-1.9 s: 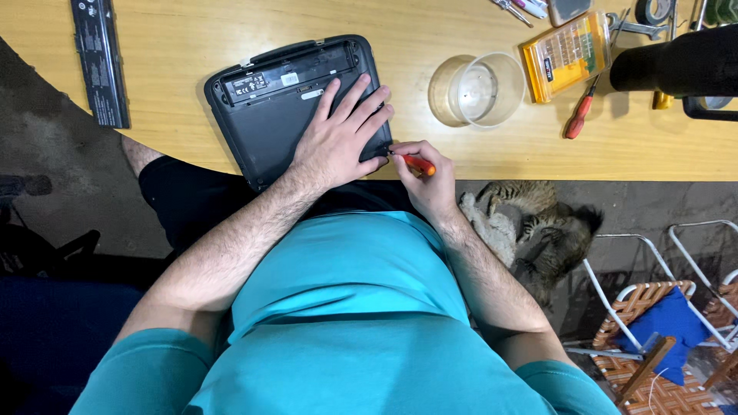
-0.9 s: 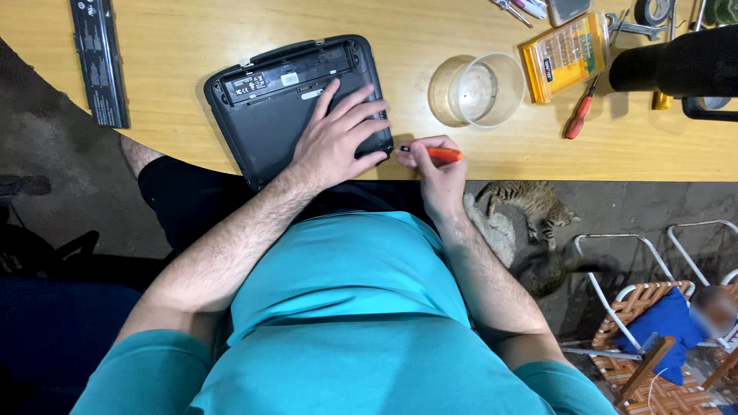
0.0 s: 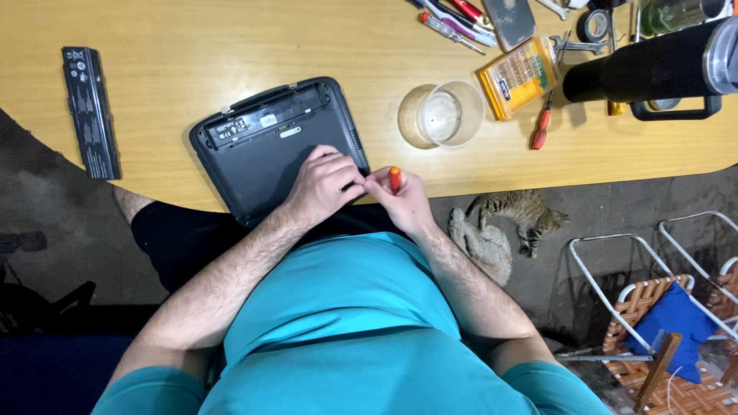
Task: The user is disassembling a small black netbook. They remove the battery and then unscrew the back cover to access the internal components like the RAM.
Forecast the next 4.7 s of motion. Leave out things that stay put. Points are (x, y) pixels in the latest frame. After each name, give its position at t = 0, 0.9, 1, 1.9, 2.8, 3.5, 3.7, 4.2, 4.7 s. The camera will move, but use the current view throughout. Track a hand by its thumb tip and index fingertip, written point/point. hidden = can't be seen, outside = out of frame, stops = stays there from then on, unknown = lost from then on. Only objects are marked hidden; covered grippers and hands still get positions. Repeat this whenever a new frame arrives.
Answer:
small black netbook: (280, 150) (280, 150) (280, 150) (284, 152) (294, 138) (289, 142) stops
orange-handled screwdriver: (394, 179) (477, 138) (477, 146) (387, 179) (375, 133) (372, 160) (371, 164) (367, 164) (363, 164)
left hand: (370, 183)/(357, 184) (367, 183)/(349, 186) (366, 184)/(349, 186) (230, 215)/(248, 175) (352, 163)/(335, 108) (337, 189)/(345, 137) (341, 184)/(344, 137) stops
right hand: (367, 185)/(369, 181) (459, 132)/(456, 129) (463, 135)/(458, 139) (381, 162)/(375, 187) (364, 130)/(376, 125) (359, 161)/(366, 155) (358, 167)/(363, 162) (360, 168)/(360, 166) (355, 165)/(360, 160)

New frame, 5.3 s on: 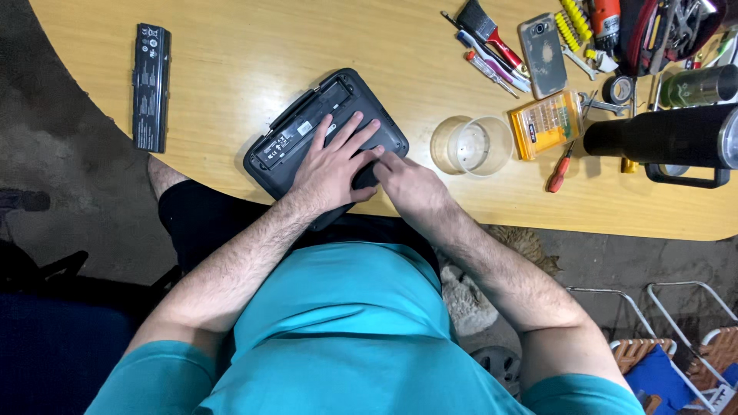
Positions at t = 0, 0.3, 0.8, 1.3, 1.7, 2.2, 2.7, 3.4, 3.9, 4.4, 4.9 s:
left hand: (373, 190)/(380, 151) (372, 190)/(378, 152) (353, 159)/(349, 132) (346, 151)/(349, 133) (337, 142)/(342, 121) (349, 144)/(347, 110) (350, 144)/(347, 109) (349, 146)/(347, 119) (351, 157)/(344, 157) stops
right hand: (378, 179)/(385, 173) (382, 176)/(384, 170) (381, 172)/(387, 162) (382, 170)/(392, 162) (379, 172)/(390, 165) (385, 171)/(387, 166) (382, 174)/(381, 165) (384, 174)/(383, 165) (382, 170)/(398, 162) (384, 178)/(387, 167) (396, 177)/(393, 170)

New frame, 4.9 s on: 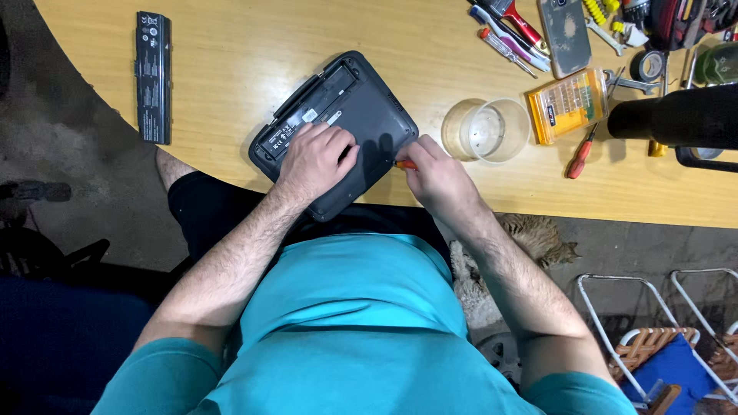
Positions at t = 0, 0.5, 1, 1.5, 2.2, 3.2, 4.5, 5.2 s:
orange-handled screwdriver: (405, 165) (410, 167) (407, 167) hidden hidden (401, 164) (424, 160) (428, 159)
right hand: (405, 166)/(401, 159) (409, 172)/(405, 166) (410, 170)/(404, 167) (398, 159)/(401, 153) (387, 162)/(393, 149) (384, 165)/(393, 155) (404, 159)/(413, 154) (411, 155)/(417, 152)

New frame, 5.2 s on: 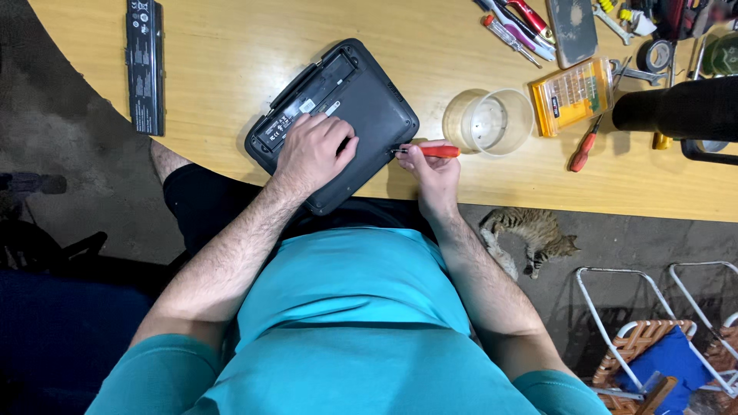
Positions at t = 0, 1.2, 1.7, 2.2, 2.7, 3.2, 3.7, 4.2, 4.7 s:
small black netbook: (332, 126) (333, 123) (333, 123) (333, 123) (333, 123) (335, 125) (337, 121) (345, 110) (345, 111)
orange-handled screwdriver: (429, 151) (414, 139) (411, 159) (423, 170) (535, 160) (451, 176) (419, 174) (420, 167) (409, 167)
left hand: (354, 136)/(349, 138) (373, 142)/(373, 141) (370, 137)/(378, 146) (388, 153)/(396, 159) (387, 165)/(386, 162) (347, 191)/(353, 166) (339, 206)/(358, 164) (374, 189)/(376, 135) (375, 189)/(376, 136)
right hand: (412, 147)/(418, 145) (397, 130)/(403, 133) (376, 146)/(377, 132) (398, 153)/(397, 152) (525, 136)/(516, 135) (430, 166)/(442, 155) (400, 172)/(412, 159) (403, 165)/(417, 160) (394, 168)/(403, 162)

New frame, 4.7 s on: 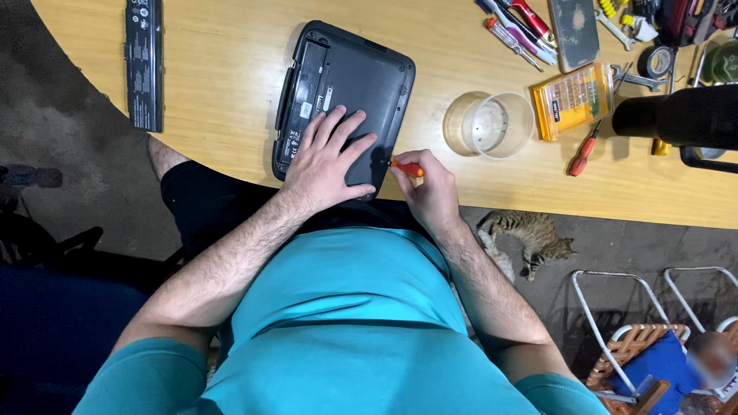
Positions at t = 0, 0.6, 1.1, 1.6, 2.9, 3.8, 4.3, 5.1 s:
orange-handled screwdriver: (407, 168) (402, 165) (393, 161) hidden hidden (386, 170) hidden hidden
right hand: (392, 169)/(401, 164) (392, 171)/(396, 164) (387, 157)/(409, 163) (380, 161)/(380, 152) (382, 166)/(381, 156) (383, 170)/(384, 144) (372, 157)/(388, 146) (384, 155)/(394, 144)

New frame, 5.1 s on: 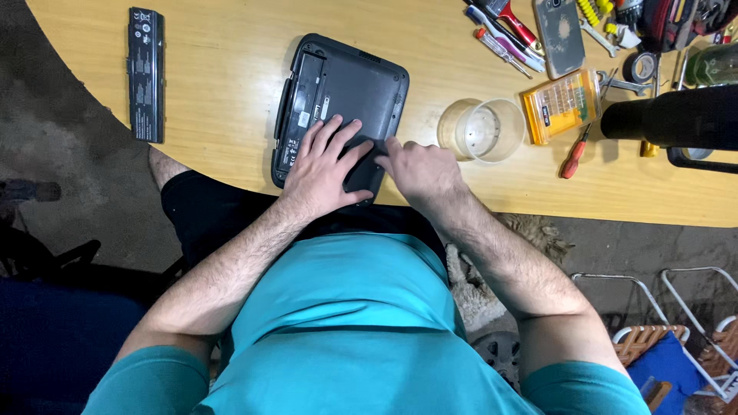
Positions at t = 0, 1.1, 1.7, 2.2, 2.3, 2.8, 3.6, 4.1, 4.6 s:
orange-handled screwdriver: hidden (395, 169) (385, 167) (423, 168) (418, 166) (397, 171) (519, 164) (420, 190) (423, 192)
left hand: (371, 195)/(371, 143) (369, 169)/(366, 144) (372, 164)/(375, 150) (372, 168)/(369, 159) (373, 171)/(370, 162) (368, 181)/(363, 178) (379, 178)/(363, 180) (357, 208)/(374, 179) (380, 194)/(396, 156)
right hand: (381, 161)/(391, 150) (408, 169)/(401, 164) (397, 165)/(388, 163) (388, 171)/(410, 185) (383, 172)/(409, 181) (374, 183)/(393, 186) (492, 149)/(500, 172) (413, 195)/(410, 187) (410, 194)/(412, 187)

